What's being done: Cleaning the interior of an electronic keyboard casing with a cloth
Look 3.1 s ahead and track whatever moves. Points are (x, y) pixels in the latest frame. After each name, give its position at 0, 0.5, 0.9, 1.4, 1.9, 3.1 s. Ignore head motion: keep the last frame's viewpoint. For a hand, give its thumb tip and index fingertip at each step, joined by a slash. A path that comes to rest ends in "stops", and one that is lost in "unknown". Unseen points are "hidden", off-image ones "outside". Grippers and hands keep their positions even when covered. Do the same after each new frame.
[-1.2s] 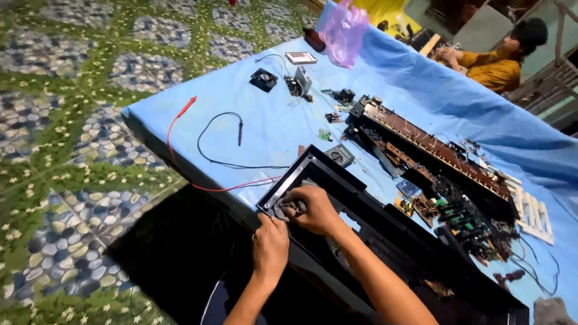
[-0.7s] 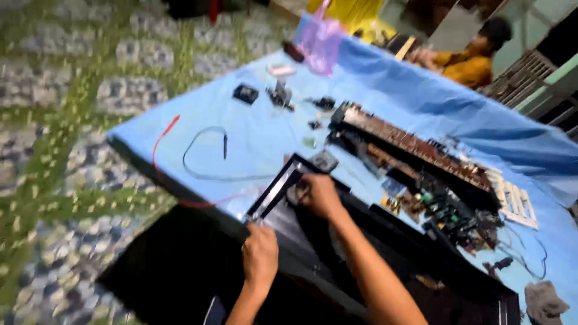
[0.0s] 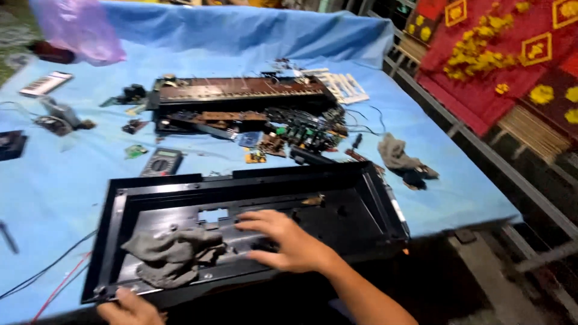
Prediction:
grey cleaning cloth: (173, 255) (173, 255) (193, 241) (246, 239) (315, 253) (333, 200)
left hand: (121, 292)/(117, 295) (144, 296)/(138, 300) (197, 248)/(175, 250) (239, 247)/(235, 254) (309, 267)/(305, 265) (238, 296)/(261, 302)
right hand: (248, 255)/(237, 227) (415, 255)/(409, 247) (409, 252)/(405, 245) (353, 269)/(346, 263) (329, 265)/(327, 244) (496, 220)/(522, 214)

